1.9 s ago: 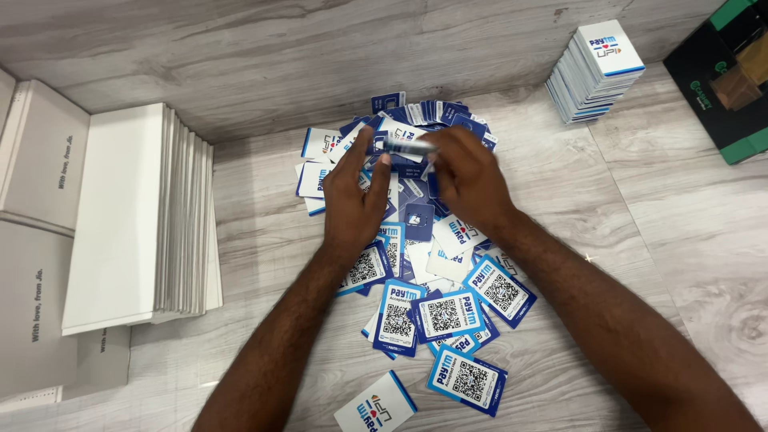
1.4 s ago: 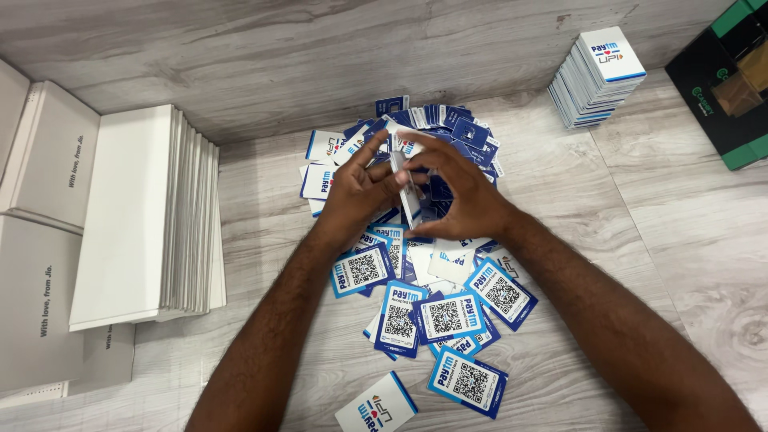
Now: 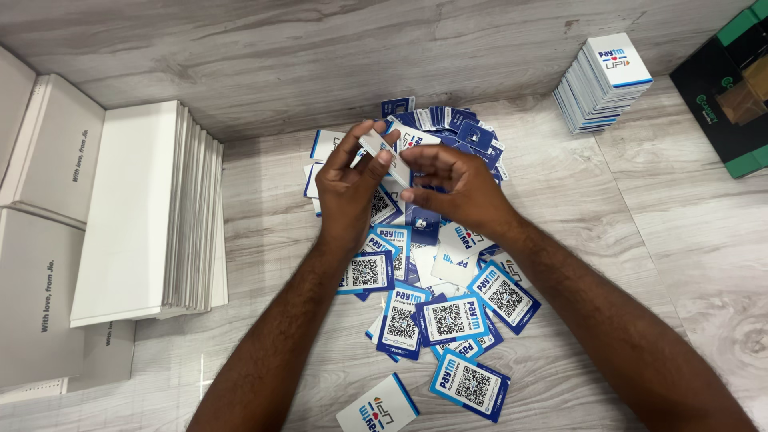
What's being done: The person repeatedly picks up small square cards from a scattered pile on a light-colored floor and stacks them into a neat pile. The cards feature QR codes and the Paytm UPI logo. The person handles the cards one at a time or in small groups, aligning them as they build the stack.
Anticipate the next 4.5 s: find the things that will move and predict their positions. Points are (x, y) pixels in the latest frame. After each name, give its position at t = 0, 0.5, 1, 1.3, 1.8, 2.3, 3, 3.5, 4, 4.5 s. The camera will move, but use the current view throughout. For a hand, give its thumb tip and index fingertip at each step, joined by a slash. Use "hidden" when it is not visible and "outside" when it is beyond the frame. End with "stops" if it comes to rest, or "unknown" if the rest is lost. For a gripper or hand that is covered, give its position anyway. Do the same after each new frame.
bunch of Paytm cards with white logo face: (386, 157) (632, 25) (617, 56) (624, 63) stops
bunch of Paytm QR cards: hidden hidden hidden hidden (370, 202) (383, 210) (399, 169) (410, 169) (412, 176) (417, 169)
left hand: (385, 156)/(374, 122) (387, 160)/(380, 135) (383, 161)/(389, 152) (381, 163)/(384, 149) (351, 261)/(351, 146) (376, 228)/(368, 127) (403, 179)/(394, 142) (399, 185)/(407, 149) (398, 186)/(399, 133) (397, 165)/(383, 139)
right hand: (405, 193)/(404, 154) (599, 66)/(636, 34) (605, 85)/(632, 65) (607, 76)/(644, 53) (405, 224)/(409, 156) (392, 251)/(397, 166) (421, 182)/(420, 172) (432, 179)/(413, 145) (424, 183)/(415, 141) (418, 183)/(419, 159)

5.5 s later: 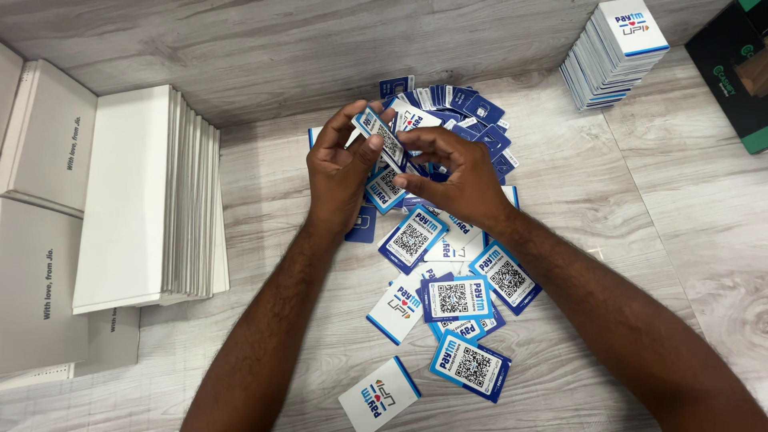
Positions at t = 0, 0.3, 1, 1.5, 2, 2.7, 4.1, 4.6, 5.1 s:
bunch of Paytm QR cards: (382, 137) (416, 104) (631, 21) stops
bunch of Paytm QR cards: hidden (398, 177) (398, 177) (401, 178) (410, 167) (413, 164) (435, 157) (430, 160) (426, 183)
left hand: (380, 141)/(369, 105) (375, 137)/(361, 103) (373, 140)/(380, 135) (397, 177)/(375, 119) (423, 198)/(397, 117) (404, 168)/(389, 114) (403, 175)/(395, 121) (407, 178)/(411, 143) (424, 212)/(413, 130)
right hand: (398, 182)/(401, 135) (435, 141)/(439, 109) (613, 52)/(631, 31) (550, 70)/(556, 63) (423, 183)/(434, 137) (427, 177)/(430, 155) (445, 161)/(446, 127) (438, 165)/(434, 127) (435, 187)/(443, 115)

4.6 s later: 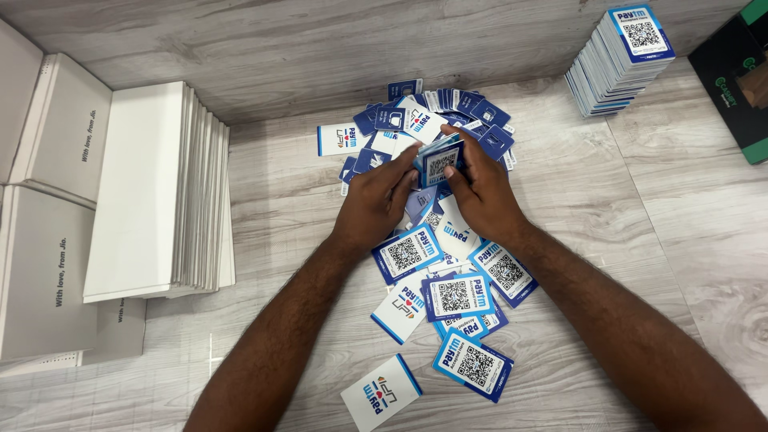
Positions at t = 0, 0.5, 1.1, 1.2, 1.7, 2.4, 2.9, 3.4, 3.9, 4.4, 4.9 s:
bunch of Paytm QR cards: (440, 162) (437, 184) (415, 168) (416, 166) (406, 161) (682, 15) (641, 29) (644, 40) stops
bunch of Paytm QR cards: hidden hidden hidden hidden hidden hidden hidden (459, 294) (459, 296) (457, 177) (452, 176)
white Paytm UPI card: (382, 392) (382, 392) (382, 392) (382, 392) (382, 392) (382, 392) (382, 392) (382, 392) (382, 392) (382, 392) (481, 248)
white Paytm UPI card: (527, 249) (527, 249) (527, 249) (527, 249) (527, 249) (527, 249) (527, 249) (527, 249) (526, 248) (524, 236) (561, 231)
loose heap of Paytm cards: (451, 270) (451, 270) (451, 270) (451, 270) (451, 270) (451, 270) (451, 270) (451, 270) (455, 270) (455, 188) (444, 172)
left hand: (416, 179)/(421, 144) (433, 214)/(424, 131) (411, 169)/(405, 128) (415, 172)/(408, 126) (402, 162)/(392, 122) (391, 154)/(394, 135) (388, 154)/(398, 147) (398, 158)/(401, 149) (440, 305)/(427, 224) (419, 188)/(417, 154) (403, 183)/(396, 141)
right hand: (447, 167)/(443, 129) (444, 189)/(453, 118) (421, 205)/(417, 150) (421, 206)/(418, 148) (423, 202)/(416, 162) (656, 54)/(686, 23) (631, 63)/(656, 40) (619, 55)/(665, 26) (461, 356)/(457, 264) (423, 289)/(421, 240) (420, 230)/(430, 185)

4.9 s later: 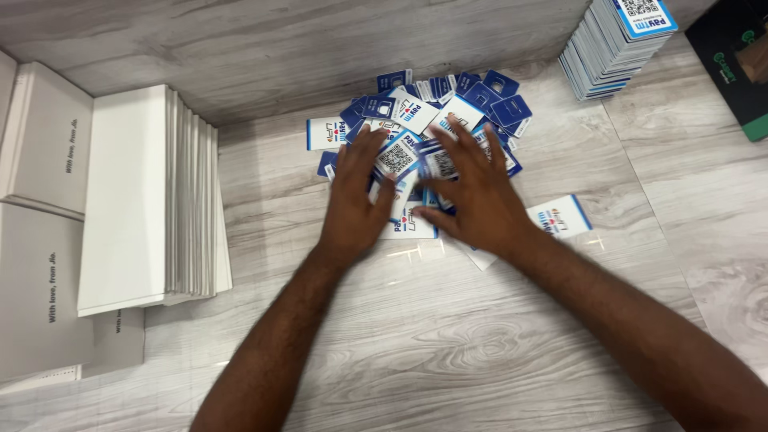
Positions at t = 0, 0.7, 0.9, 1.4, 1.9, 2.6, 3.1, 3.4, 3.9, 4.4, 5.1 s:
bunch of Paytm QR cards: (444, 166) (447, 170) (446, 169) (433, 176) (428, 184) (438, 170) (427, 203) (424, 202) (424, 199) (420, 172) (414, 158)
left hand: (393, 175)/(383, 132) (430, 211)/(413, 143) (428, 207)/(406, 136) (415, 188)/(403, 156) (421, 196)/(422, 168) (407, 173)/(395, 135) (417, 187)/(406, 135) (419, 189)/(411, 135) (422, 190)/(417, 158) (406, 186)/(393, 129) (402, 173)/(376, 121)
right hand: (413, 222)/(422, 176) (446, 199)/(455, 123) (440, 199)/(453, 119) (440, 186)/(433, 145) (440, 189)/(429, 169) (443, 179)/(446, 163) (427, 244)/(423, 177) (429, 247)/(418, 166) (423, 227)/(413, 173) (443, 179)/(438, 158) (438, 189)/(440, 154)

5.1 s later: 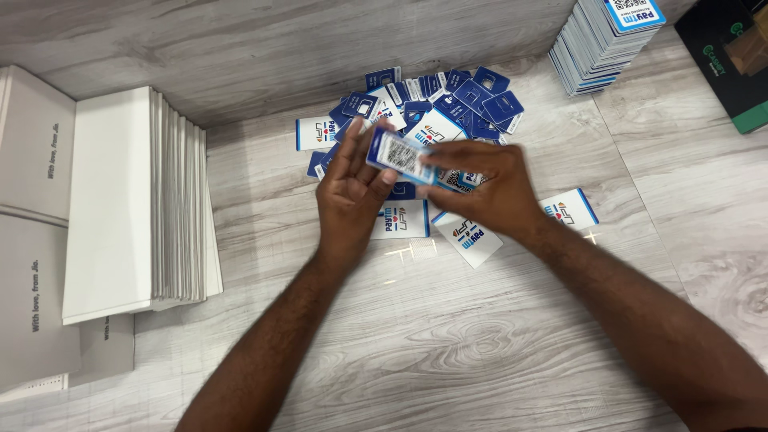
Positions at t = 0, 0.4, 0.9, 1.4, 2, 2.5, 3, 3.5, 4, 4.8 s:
bunch of Paytm QR cards: (402, 157) (501, 92) (635, 3) (620, 23) stops
bunch of Paytm QR cards: hidden hidden hidden hidden hidden (437, 153) (442, 139) (431, 155) (465, 119) (446, 151)
left hand: (390, 173)/(363, 120) (390, 179)/(395, 146) (386, 178)/(399, 164) (358, 185)/(373, 161) (364, 183)/(378, 154) (385, 193)/(369, 142) (367, 171)/(368, 145) (364, 164)/(359, 140) (372, 166)/(364, 138) (382, 170)/(389, 169)
right hand: (428, 188)/(430, 152) (663, 7)/outside (600, 21)/outside (450, 283)/(446, 245) (447, 246)/(439, 213) (440, 188)/(422, 125) (459, 156)/(455, 132) (448, 162)/(444, 145) (476, 122)/(470, 111) (451, 152)/(447, 145)

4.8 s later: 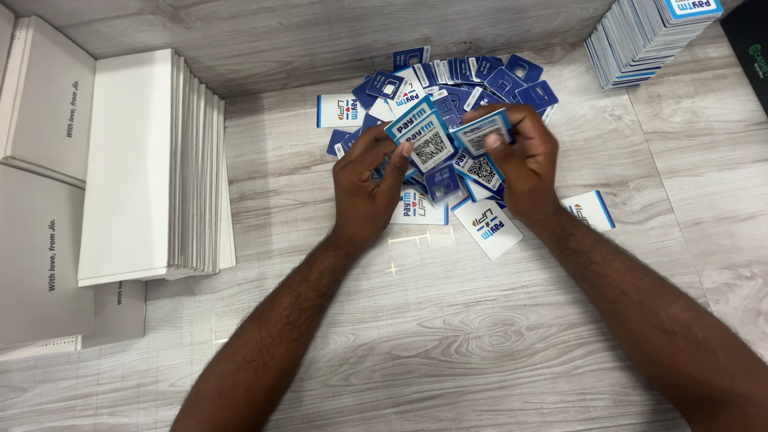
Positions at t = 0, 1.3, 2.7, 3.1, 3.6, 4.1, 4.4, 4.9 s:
bunch of Paytm QR cards: (480, 134) (442, 143) (434, 179) (435, 182) (415, 148) (662, 10) (686, 13) (686, 20)
left hand: (411, 150)/(417, 150) (418, 160)/(428, 125) (430, 165)/(433, 125) (434, 171)/(425, 119) (412, 149)/(403, 108) (410, 156)/(414, 127) (411, 153)/(421, 143) (408, 151)/(419, 147)
right hand: (486, 135)/(481, 128) (453, 156)/(443, 119) (433, 232)/(438, 169) (437, 225)/(440, 162) (429, 190)/(430, 156) (635, 26)/(661, 9) (690, 17)/(701, 13) (662, 25)/(686, 13)

